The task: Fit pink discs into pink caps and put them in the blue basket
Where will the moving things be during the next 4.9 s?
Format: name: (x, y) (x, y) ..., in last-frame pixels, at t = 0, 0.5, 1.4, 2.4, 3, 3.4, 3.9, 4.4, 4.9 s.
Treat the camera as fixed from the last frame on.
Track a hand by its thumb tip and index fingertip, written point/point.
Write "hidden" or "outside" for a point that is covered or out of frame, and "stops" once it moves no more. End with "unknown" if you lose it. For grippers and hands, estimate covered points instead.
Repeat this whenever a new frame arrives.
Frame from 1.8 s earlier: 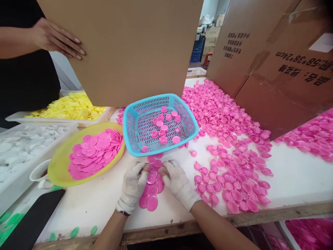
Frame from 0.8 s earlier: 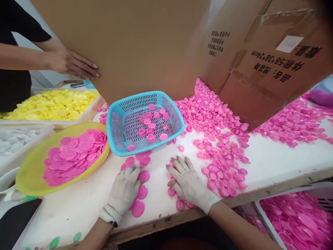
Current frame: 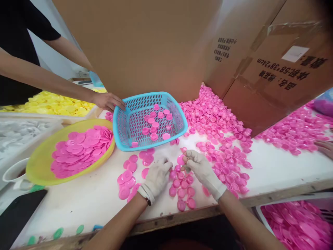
pink disc: hidden (164, 169) (163, 169) (161, 174) (170, 165) (172, 165) (160, 172) stops
left hand: (168, 170)/(173, 170) (165, 167)/(163, 169) (160, 174)/(161, 170) (155, 186)/(155, 180) (162, 184)/(165, 183) (162, 171)/(161, 171) (165, 172)/(160, 174) (164, 174)/(159, 174) (166, 177)/(158, 175)
right hand: (183, 159)/(184, 160) (165, 167)/(163, 166) (164, 169)/(162, 167) (165, 172)/(161, 170) (172, 163)/(172, 163) (173, 163)/(174, 163) (161, 172)/(160, 171) (159, 172)/(158, 173) (162, 176)/(159, 175)

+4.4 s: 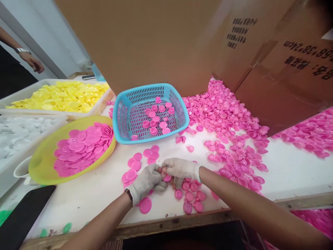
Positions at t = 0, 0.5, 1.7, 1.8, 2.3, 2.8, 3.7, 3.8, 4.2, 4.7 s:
pink cap: (178, 194) (178, 194) (166, 183) (165, 182) (166, 188) (166, 189) hidden hidden hidden hidden
pink disc: hidden hidden hidden (160, 151) (165, 183) (164, 185) hidden hidden hidden hidden
pink disc: hidden hidden hidden hidden (153, 157) (153, 157) (153, 157) (153, 157) (166, 174) (166, 173)
pink cap: hidden hidden hidden hidden hidden hidden (180, 186) (169, 183) (167, 183) hidden
left hand: (170, 175)/(164, 174) (172, 179)/(163, 175) (163, 180)/(163, 175) (162, 182)/(163, 180) (170, 183)/(163, 183) (169, 185)/(163, 181) (178, 187)/(180, 186) (171, 183)/(173, 182) (163, 181)/(164, 181) (166, 174)/(163, 177)
right hand: (164, 172)/(163, 173) (167, 176)/(164, 175) (161, 151)/(154, 152) (164, 154)/(160, 156) (165, 183)/(165, 180) (163, 181)/(164, 180) (161, 158)/(153, 155) (158, 160)/(151, 157) (166, 169)/(165, 174) (166, 173)/(165, 173)

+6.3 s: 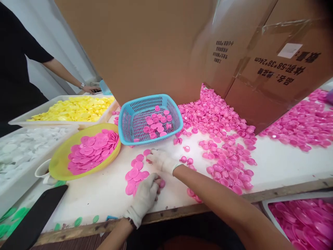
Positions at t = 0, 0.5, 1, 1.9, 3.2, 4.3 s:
pink disc: (149, 160) (162, 182) (162, 183) hidden hidden hidden
pink disc: hidden hidden hidden (143, 174) (166, 184) hidden
right hand: (152, 162)/(149, 162) (163, 180)/(162, 181) (163, 181)/(161, 179) (157, 159)/(153, 158) (165, 183)/(165, 181) (182, 154)/(179, 146)

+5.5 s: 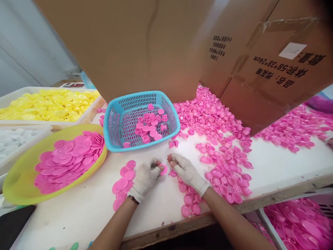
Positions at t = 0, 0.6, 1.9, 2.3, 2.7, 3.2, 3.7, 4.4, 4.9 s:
pink disc: (163, 169) (165, 166) (168, 159) (163, 170) hidden hidden hidden hidden hidden
pink disc: hidden hidden hidden hidden (165, 164) (161, 172) (160, 172) hidden hidden
pink cap: hidden hidden hidden hidden hidden hidden hidden (179, 195) (156, 185)
left hand: (161, 167)/(160, 168) (168, 164)/(165, 164) unknown
right hand: (172, 164)/(168, 160) (164, 170)/(160, 164) (170, 165)/(166, 164) (164, 170)/(163, 170) (165, 163)/(168, 165) (162, 171)/(160, 171) (159, 169)/(158, 171) (149, 158)/(145, 158) (141, 166)/(138, 163)

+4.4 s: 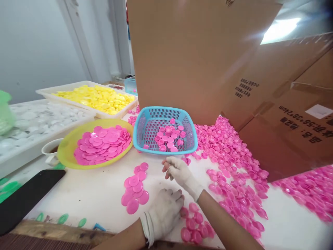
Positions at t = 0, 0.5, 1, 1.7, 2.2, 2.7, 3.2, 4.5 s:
pink disc: (144, 167) (144, 167) (148, 168) (164, 192) (164, 192) hidden hidden hidden
pink cap: (184, 212) (164, 193) (164, 193) hidden hidden hidden hidden hidden
pink disc: hidden hidden hidden hidden hidden hidden (146, 177) (166, 199)
left hand: (181, 211)/(182, 202) (159, 199)/(161, 194) (160, 198)/(161, 194) (165, 190)/(162, 191) (165, 191)/(161, 191) (174, 220)/(181, 213) (161, 211)/(166, 202) (167, 195)/(163, 197)
right hand: (167, 164)/(163, 163) (154, 169)/(152, 166) (152, 170)/(149, 167) (164, 191)/(162, 190) (165, 191)/(163, 190) (173, 160)/(172, 152) (146, 177)/(147, 173) (169, 198)/(168, 195)

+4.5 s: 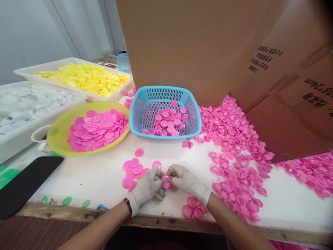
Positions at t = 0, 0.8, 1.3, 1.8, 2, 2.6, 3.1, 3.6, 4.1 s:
pink disc: (166, 182) (168, 175) hidden hidden hidden hidden hidden hidden hidden
pink disc: (157, 165) (157, 165) (158, 165) (164, 184) (164, 182) (164, 179) hidden hidden hidden
pink disc: hidden hidden (146, 172) (146, 172) (146, 172) (146, 172) (146, 172) (149, 173) (165, 191)
left hand: (167, 179)/(164, 180) (166, 186)/(162, 183) (174, 196)/(175, 196) (167, 177)/(162, 182) (168, 176)/(162, 182) (167, 181)/(163, 179) (185, 207)/(189, 205) (165, 212)/(169, 203) (166, 188)/(162, 191)
right hand: (169, 181)/(168, 178) (175, 173)/(173, 169) (160, 169)/(157, 164) (166, 181)/(164, 179) (164, 181)/(163, 179) (162, 180)/(162, 178) (190, 143)/(187, 136) (153, 174)/(148, 171) (167, 188)/(167, 189)

